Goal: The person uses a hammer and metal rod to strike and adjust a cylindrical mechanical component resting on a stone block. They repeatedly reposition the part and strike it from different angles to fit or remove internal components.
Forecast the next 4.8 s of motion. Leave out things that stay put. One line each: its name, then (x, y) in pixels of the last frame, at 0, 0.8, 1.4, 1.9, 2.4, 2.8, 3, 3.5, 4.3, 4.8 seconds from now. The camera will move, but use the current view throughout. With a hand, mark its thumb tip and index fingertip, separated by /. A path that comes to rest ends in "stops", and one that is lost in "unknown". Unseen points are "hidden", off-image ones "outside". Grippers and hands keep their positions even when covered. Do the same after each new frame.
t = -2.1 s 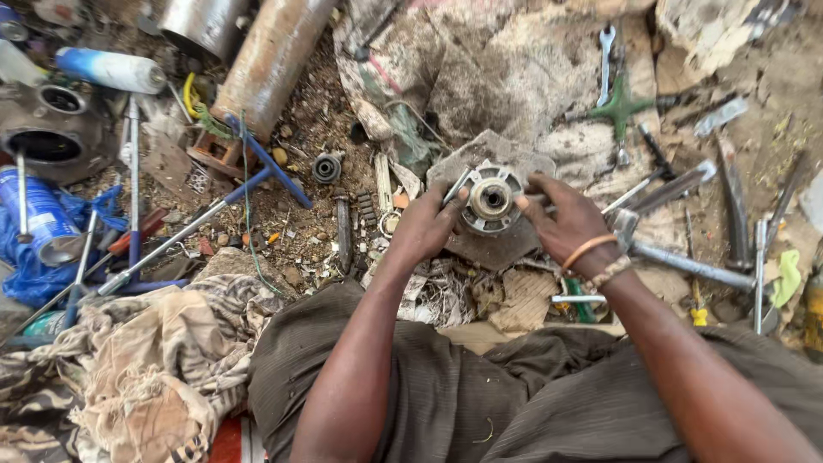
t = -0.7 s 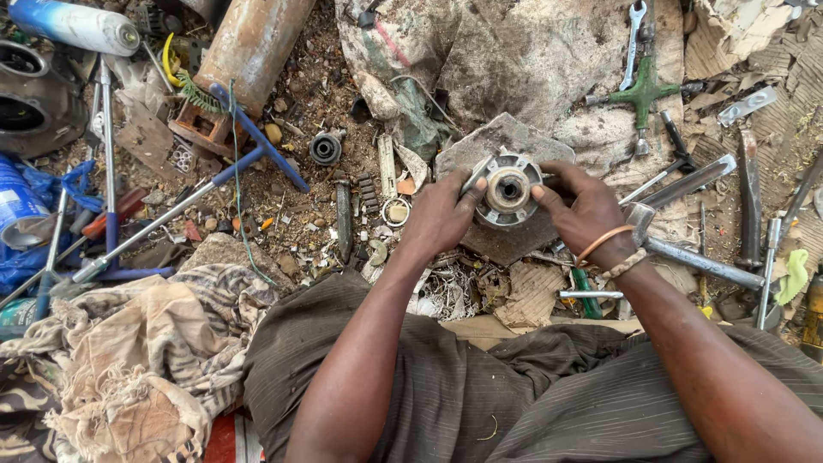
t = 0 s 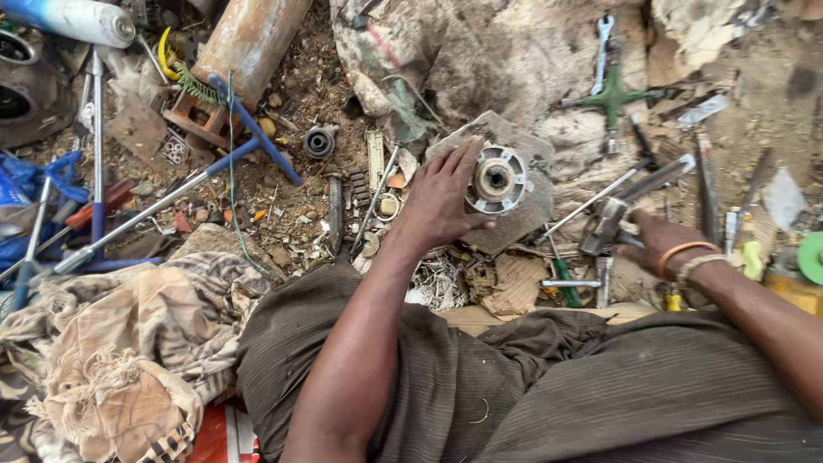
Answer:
steel hammer with metal handle: (633, 238) (629, 187) (535, 218) (599, 184) (689, 195) (588, 217) (533, 207) (704, 252) stops
left hand: (497, 234)/(480, 138) (499, 229)/(481, 140) (497, 228)/(477, 137) (497, 230)/(481, 141) (496, 230)/(479, 144) (496, 227)/(478, 140) (495, 231)/(479, 144) (492, 238)/(475, 146) (492, 236)/(474, 146) (483, 240)/(464, 147)
right hand: (625, 249)/(634, 229) (573, 207)/(575, 208) (536, 224)/(546, 213) (589, 200)/(586, 216) (611, 191)/(612, 186) (575, 223)/(572, 213) (538, 206)/(549, 217) (664, 258)/(693, 254) (554, 280)/(568, 267) (560, 275)/(577, 268)

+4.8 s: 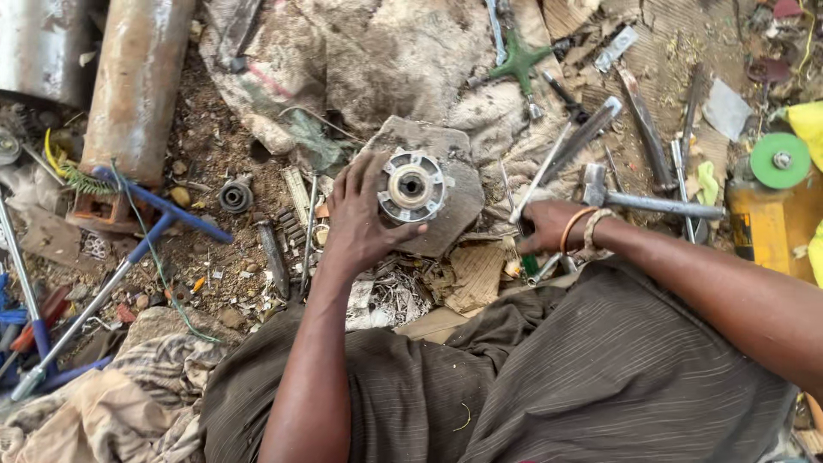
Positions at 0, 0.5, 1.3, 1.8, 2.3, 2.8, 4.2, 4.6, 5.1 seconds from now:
green-handled screwdriver: (522, 238) (566, 188) (565, 131) stops
yellow-handled screwdriver: (615, 174) (615, 174) (615, 174) (658, 173) (594, 222) (503, 201) (491, 203) (501, 172) (467, 112)
left hand: (427, 241)/(380, 154) (423, 245)/(379, 157) (419, 246)/(375, 159) (422, 242)/(378, 153) (432, 238)/(386, 148) (439, 234)/(391, 148) (441, 231)/(390, 147) (445, 235)/(392, 149) (444, 240)/(395, 151)
right hand: (521, 249)/(537, 236) (607, 194)/(583, 179) (611, 176)/(613, 167) (640, 115)/(649, 112) (545, 197)/(561, 175) (536, 218)/(521, 193) (511, 223)/(500, 196) (540, 192)/(522, 162) (487, 117)/(505, 99)

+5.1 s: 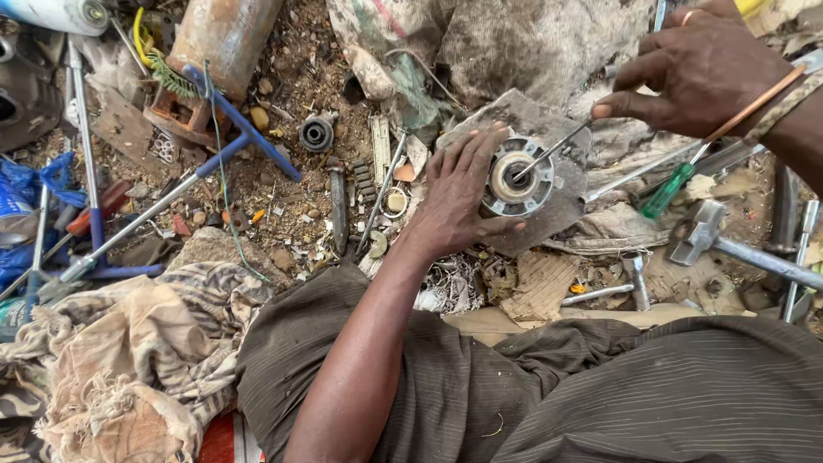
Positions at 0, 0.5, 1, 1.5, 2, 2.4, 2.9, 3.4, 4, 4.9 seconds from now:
round finned metal pump component: (518, 177) (517, 177) (516, 182) (518, 180) (531, 178) (527, 176) (529, 161) (531, 149) (501, 181) (501, 181)
thin dark metal rod: (382, 193) (382, 193) (382, 193) (382, 193) (382, 193) (382, 193) (382, 193) (382, 193) (382, 193) (566, 202)
yellow-handled screwdriver: (604, 112) (684, 214) (666, 254) (652, 286) stops
left hand: (522, 244)/(501, 134) (518, 239)/(498, 132) (508, 234)/(490, 132) (511, 235)/(505, 129) (511, 190)/(480, 128) (517, 223)/(495, 140) unknown
right hand: (615, 121)/(639, 104) (690, 219)/(713, 192) (657, 307)/(681, 308) (658, 239)/(670, 219) (621, 228)/(627, 192) (564, 204)/(586, 153) unknown

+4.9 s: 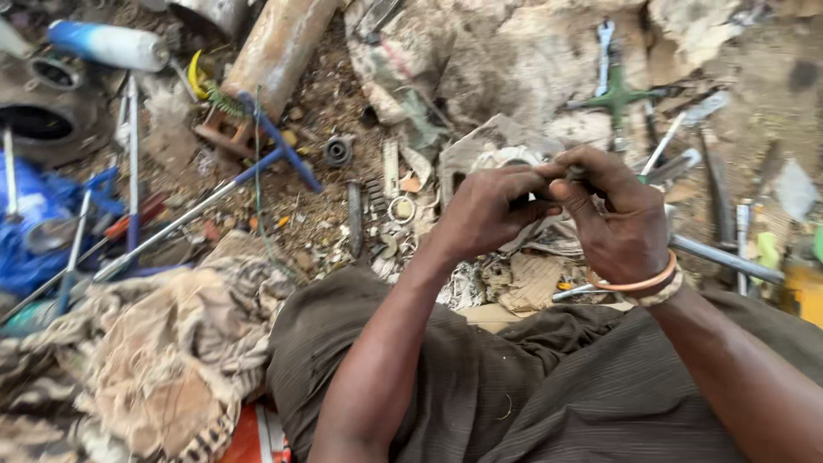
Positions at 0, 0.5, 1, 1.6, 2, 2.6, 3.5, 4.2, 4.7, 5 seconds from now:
round finned metal pump component: (504, 162) (510, 177) (512, 179) hidden hidden hidden hidden (489, 178) stops
steel hammer with metal handle: (705, 252) (705, 252) (705, 252) (705, 252) (705, 252) (705, 252) (714, 247) (710, 204) (677, 197) (701, 210)
thin dark metal rod: (556, 180) (571, 156) (542, 164) hidden hidden hidden (488, 155) (519, 151) (534, 149) (536, 150)
left hand: (549, 205)/(548, 189) (509, 217)/(509, 150) (511, 218)/(526, 164) (547, 140)/(542, 142) (533, 143)/(511, 151) (519, 134)/(506, 149) (520, 126)/(511, 166) (518, 143)/(519, 153) (527, 135)/(528, 160) (531, 134)/(531, 157)
right hand: (565, 184)/(574, 143) (605, 134)/(620, 122) (557, 147)/(566, 135) (546, 152)/(559, 130) (547, 158)/(551, 137) (534, 155)/(534, 128) (690, 253)/(703, 242) (694, 232)/(687, 204) (663, 215)/(679, 175) (681, 223)/(701, 184)

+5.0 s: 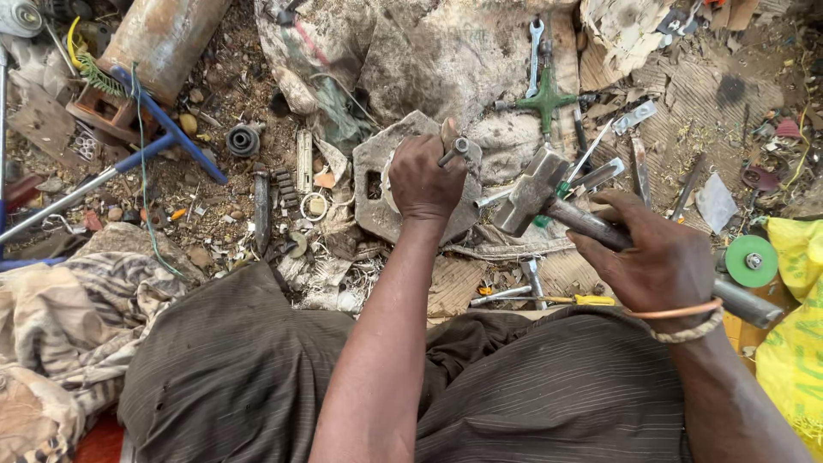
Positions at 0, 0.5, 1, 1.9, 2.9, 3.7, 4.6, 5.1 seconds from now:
steel hammer with metal handle: (594, 229) (582, 232) (565, 218) (589, 224) (570, 234) (503, 274) (503, 274) (556, 242)
right hand: (575, 241)/(596, 201) (571, 250)/(594, 215) (568, 241)/(576, 219) (611, 201)/(572, 224) (575, 226)/(554, 230) (492, 238)/(478, 246) (495, 230)/(479, 245) (541, 242)/(537, 213)

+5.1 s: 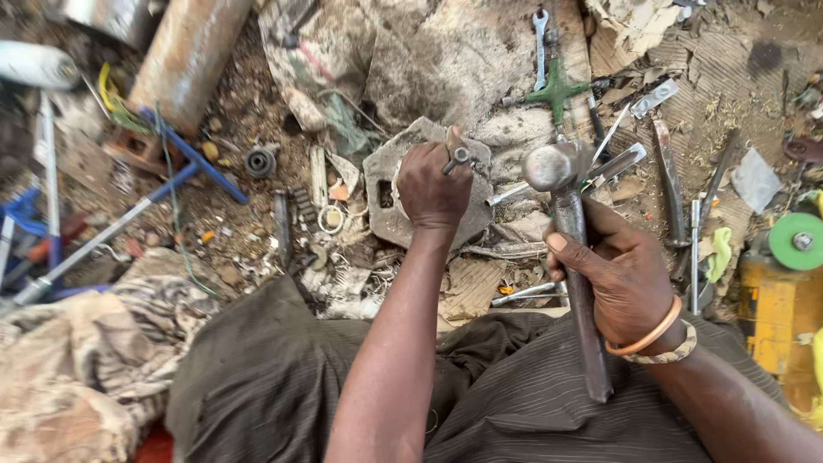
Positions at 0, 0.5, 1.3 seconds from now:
steel hammer with metal handle: (572, 238) (581, 229) (631, 173)
thin dark metal rod: (455, 161) (447, 159) (469, 149)
right hand: (555, 241)/(551, 209) (558, 249)/(576, 195) (594, 205)/(591, 189)

